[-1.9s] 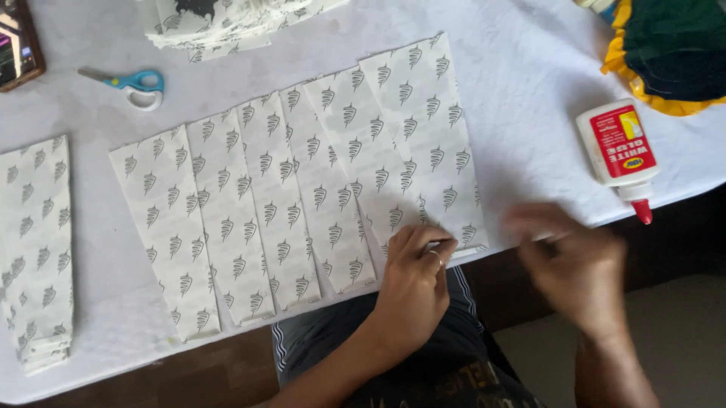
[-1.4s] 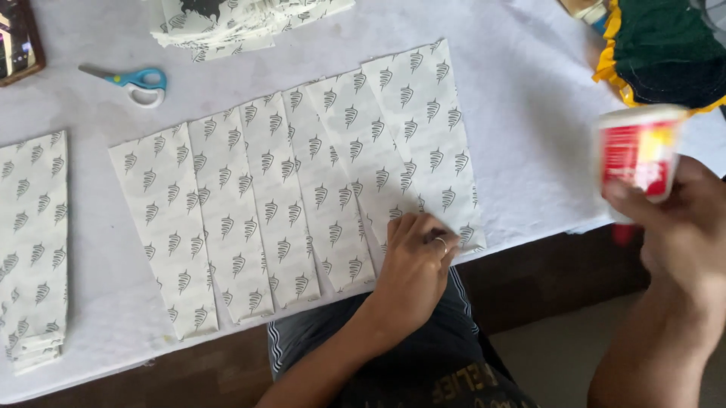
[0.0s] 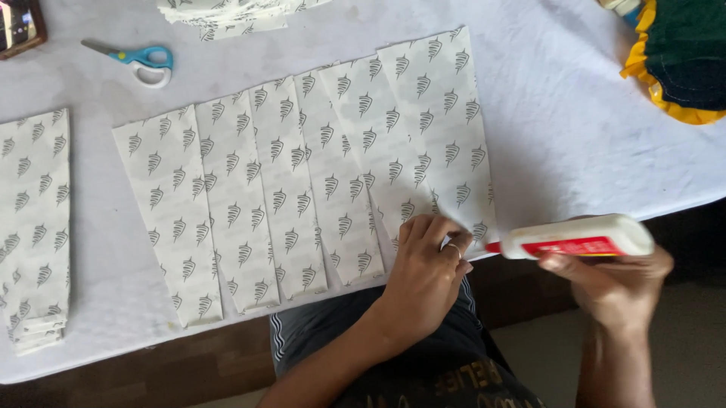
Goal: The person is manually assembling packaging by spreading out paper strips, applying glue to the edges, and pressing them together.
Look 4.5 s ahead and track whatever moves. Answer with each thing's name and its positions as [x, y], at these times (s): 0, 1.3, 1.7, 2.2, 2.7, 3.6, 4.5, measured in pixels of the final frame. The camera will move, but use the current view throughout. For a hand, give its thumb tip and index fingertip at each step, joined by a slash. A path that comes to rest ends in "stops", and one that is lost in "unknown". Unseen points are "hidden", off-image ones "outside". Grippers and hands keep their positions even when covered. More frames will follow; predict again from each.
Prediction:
white glue bottle with red label and nozzle: [573, 239] [598, 237] [506, 249] [527, 247] [501, 250] [387, 266] [456, 248]
left hand: [467, 268]/[469, 242] [422, 246]/[435, 240] [422, 281]/[416, 256] [424, 265]/[417, 253] [394, 258]/[415, 254] [358, 296]/[352, 265] [316, 277]/[344, 267]
right hand: [546, 255]/[574, 238] [576, 251]/[599, 236] [479, 270]/[501, 242] [507, 268]/[527, 238] [481, 268]/[501, 248] [379, 286]/[390, 258] [450, 263]/[469, 239]

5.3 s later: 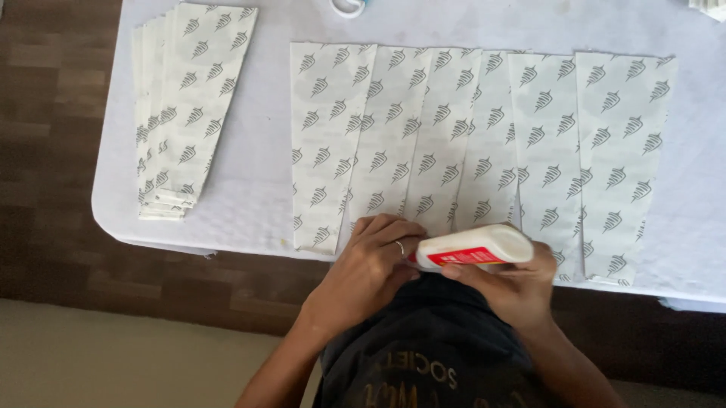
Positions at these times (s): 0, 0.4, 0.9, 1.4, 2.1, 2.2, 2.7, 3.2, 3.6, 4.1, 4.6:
white glue bottle with red label and nozzle: [473, 248] [502, 253] [536, 258] [432, 242] [439, 243] [419, 244] [457, 239] [333, 233] [368, 228] [323, 229] [606, 199]
left hand: [416, 268]/[423, 246] [415, 249]/[422, 245] [358, 261]/[406, 238] [357, 264]/[361, 238] [363, 250]/[367, 237] [357, 243]/[365, 238] [308, 235]/[310, 227] [299, 262]/[301, 231] [302, 252]/[302, 231] [284, 238]/[300, 233] [287, 235]/[303, 226]
right hand: [441, 274]/[459, 249] [475, 275]/[502, 252] [510, 271]/[534, 246] [412, 261]/[432, 246] [428, 271]/[444, 251] [403, 269]/[420, 251] [438, 255]/[459, 248] [319, 256]/[338, 229] [358, 255]/[376, 236] [310, 252]/[330, 228] [608, 216]/[629, 188]

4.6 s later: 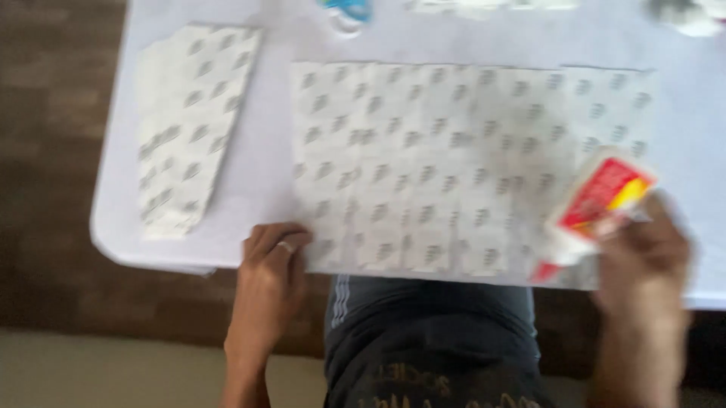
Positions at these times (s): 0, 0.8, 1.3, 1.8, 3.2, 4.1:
white glue bottle with red label and nozzle: [598, 204] outside stops
leaf-printed white paper strip: [607, 130] [607, 130] [624, 160] [622, 167] [620, 172] [626, 170]
left hand: [293, 249]/[308, 239] [606, 270]/[617, 266] [611, 277]/[608, 276] [604, 275]/[597, 286] [592, 269]/[607, 276] [593, 276]/[603, 281]
right hand: [601, 220]/[618, 194] [632, 290]/[644, 275] [651, 289]/[654, 277] [644, 283]/[649, 280] [607, 270]/[652, 260] [626, 270]/[658, 258]

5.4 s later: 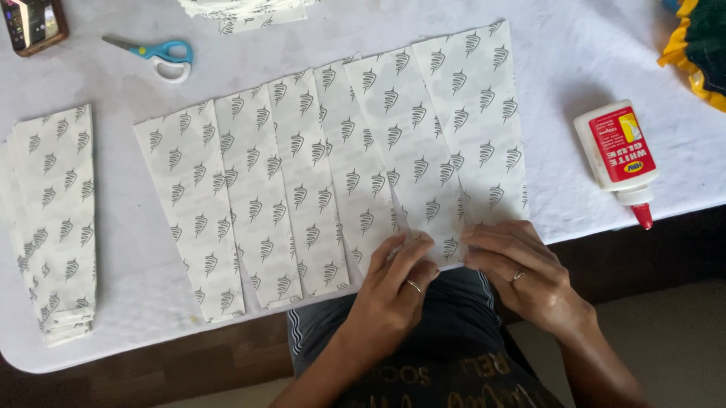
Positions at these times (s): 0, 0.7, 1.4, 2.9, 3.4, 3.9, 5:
left hand: [433, 269]/[426, 267] [431, 254]/[425, 263] [432, 252]/[421, 235] [355, 283]/[361, 282] [361, 274]/[356, 281] [381, 272]/[357, 264] [303, 300]/[298, 291]
right hand: [471, 263]/[469, 258] [460, 251]/[469, 249] [464, 247]/[463, 240] [397, 278]/[394, 276] [383, 265]/[387, 257] [397, 264]/[389, 260] [332, 292]/[325, 279]

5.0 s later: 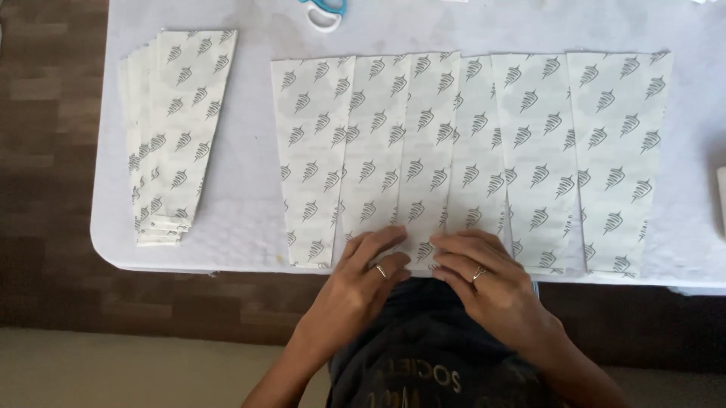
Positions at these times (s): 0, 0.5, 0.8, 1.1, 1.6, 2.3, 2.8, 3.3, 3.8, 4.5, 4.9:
left hand: [406, 270]/[405, 259] [405, 269]/[396, 266] [404, 262]/[393, 263] [404, 258]/[395, 267] [391, 255]/[395, 254] [396, 257]/[404, 254] [349, 271]/[344, 262] [343, 266]/[345, 263] [351, 260]/[345, 266] [362, 257]/[341, 241] [346, 255]/[339, 244]
right hand: [434, 270]/[432, 255] [443, 264]/[438, 265] [440, 262]/[438, 262] [436, 256]/[439, 264] [438, 250]/[433, 246] [428, 254]/[433, 249] [379, 269]/[376, 257] [383, 263]/[379, 263] [381, 254]/[387, 262] [382, 251]/[377, 249] [362, 256]/[375, 248]

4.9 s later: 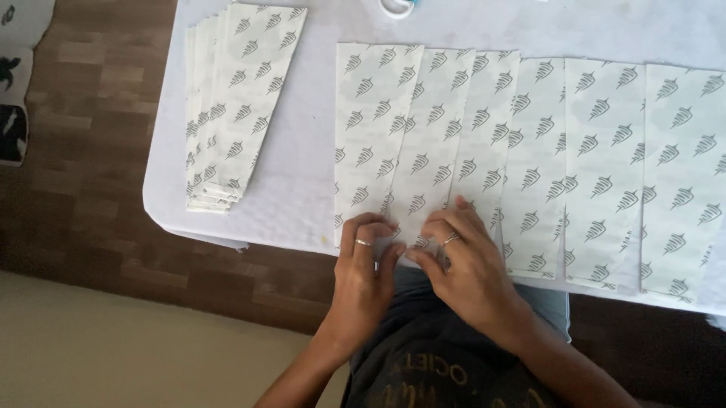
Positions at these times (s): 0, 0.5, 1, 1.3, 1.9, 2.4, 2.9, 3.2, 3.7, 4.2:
left hand: [395, 244]/[391, 232] [345, 257]/[337, 231] [338, 251]/[336, 245] [337, 248]/[339, 247] [343, 240]/[332, 231] [330, 234]/[324, 223] [335, 233]/[317, 220] [321, 231]/[320, 221] [519, 308]/[520, 308] [526, 287]/[542, 272]
right hand: [410, 247]/[425, 240] [375, 262]/[379, 237] [368, 250]/[366, 248] [367, 248]/[369, 249] [367, 239]/[369, 240] [369, 242]/[363, 228] [355, 236]/[368, 233] [388, 239]/[371, 232] [565, 305]/[582, 301] [545, 280]/[557, 276]

